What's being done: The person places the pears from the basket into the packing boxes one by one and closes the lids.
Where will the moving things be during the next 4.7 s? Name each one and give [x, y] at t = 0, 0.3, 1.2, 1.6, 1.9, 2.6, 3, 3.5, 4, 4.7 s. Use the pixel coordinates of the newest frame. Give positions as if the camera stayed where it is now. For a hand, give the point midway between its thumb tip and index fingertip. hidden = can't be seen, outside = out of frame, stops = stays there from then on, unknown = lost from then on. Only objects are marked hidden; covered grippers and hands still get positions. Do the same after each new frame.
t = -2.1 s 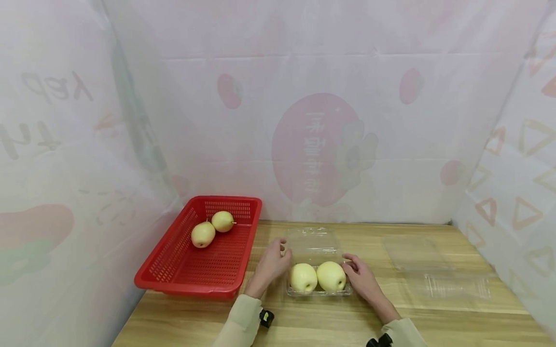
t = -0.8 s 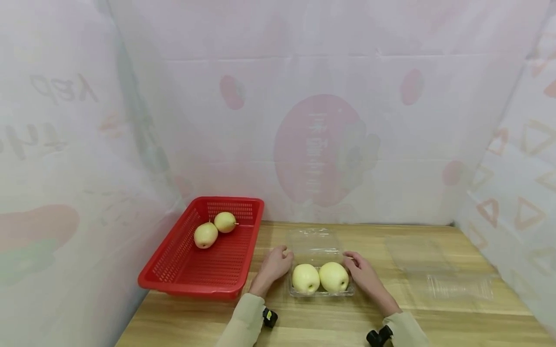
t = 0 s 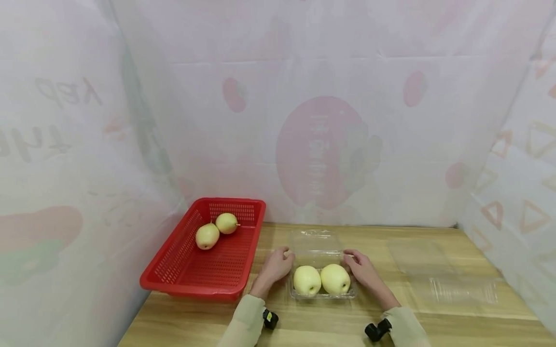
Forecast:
right hand: [336, 253] [336, 253] [336, 253] [337, 253] [338, 253] [340, 251] [339, 250] [340, 251] [343, 249] [347, 246]

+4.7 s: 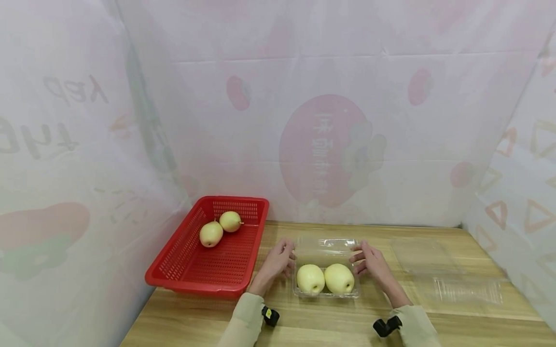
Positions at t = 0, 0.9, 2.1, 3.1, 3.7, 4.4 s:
left hand: [286, 245] [287, 251] [290, 258] [288, 269] stops
right hand: [350, 245] [343, 253] [342, 255] [345, 266] [347, 272] [348, 276]

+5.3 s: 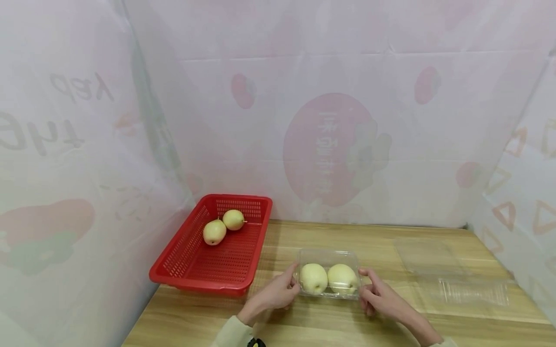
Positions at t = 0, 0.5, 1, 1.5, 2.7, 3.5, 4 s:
clear plastic clamshell box with two pears: [329, 275] [329, 274] [329, 275] [329, 275] [327, 261] [327, 252] [326, 246]
left hand: [292, 272] [292, 272] [293, 272] [293, 271] [292, 258] [292, 251] [294, 244]
right hand: [349, 282] [349, 281] [349, 280] [349, 280] [348, 269] [346, 260] [344, 253]

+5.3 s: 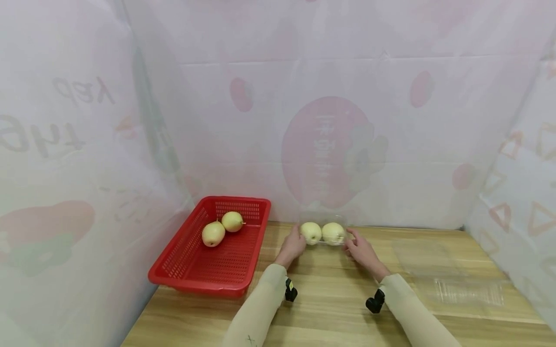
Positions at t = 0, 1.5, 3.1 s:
left hand: [292, 228] [297, 239] [372, 263]
right hand: [338, 233] [345, 243] [407, 240]

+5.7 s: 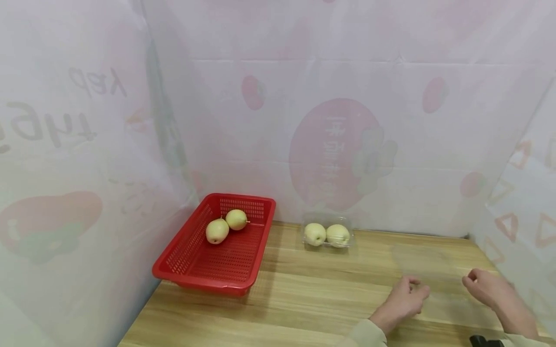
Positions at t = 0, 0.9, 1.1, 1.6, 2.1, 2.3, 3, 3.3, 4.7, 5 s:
empty clear plastic clamshell box: [440, 282] [424, 285] [421, 286] [416, 287] [412, 287] [407, 288] [398, 287] [394, 288] [378, 288] [373, 289]
left hand: [417, 286] [389, 279] [383, 279] [379, 280] [376, 279] [373, 276] [364, 274] [359, 274] [342, 273] [338, 272]
right hand: [456, 278] [444, 278] [440, 279] [433, 281] [425, 280] [423, 281] [413, 279] [409, 279] [393, 284] [388, 288]

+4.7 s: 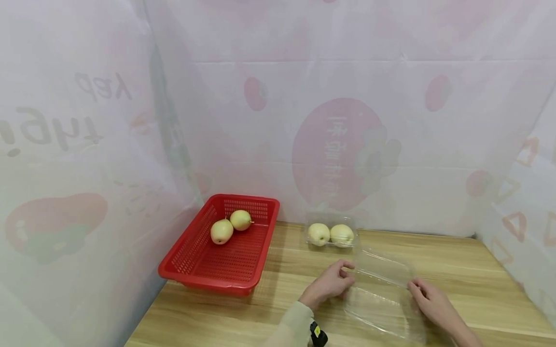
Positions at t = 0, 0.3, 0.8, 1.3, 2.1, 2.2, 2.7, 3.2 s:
empty clear plastic clamshell box: [382, 288] [378, 289] [372, 289] [365, 291] [363, 295] [363, 296] [364, 297] hidden
left hand: [346, 273] [342, 272] [336, 270] [332, 267] [321, 265] [319, 264] [310, 254] unknown
right hand: [398, 284] [393, 288] [388, 292] [371, 284] [358, 285] stops

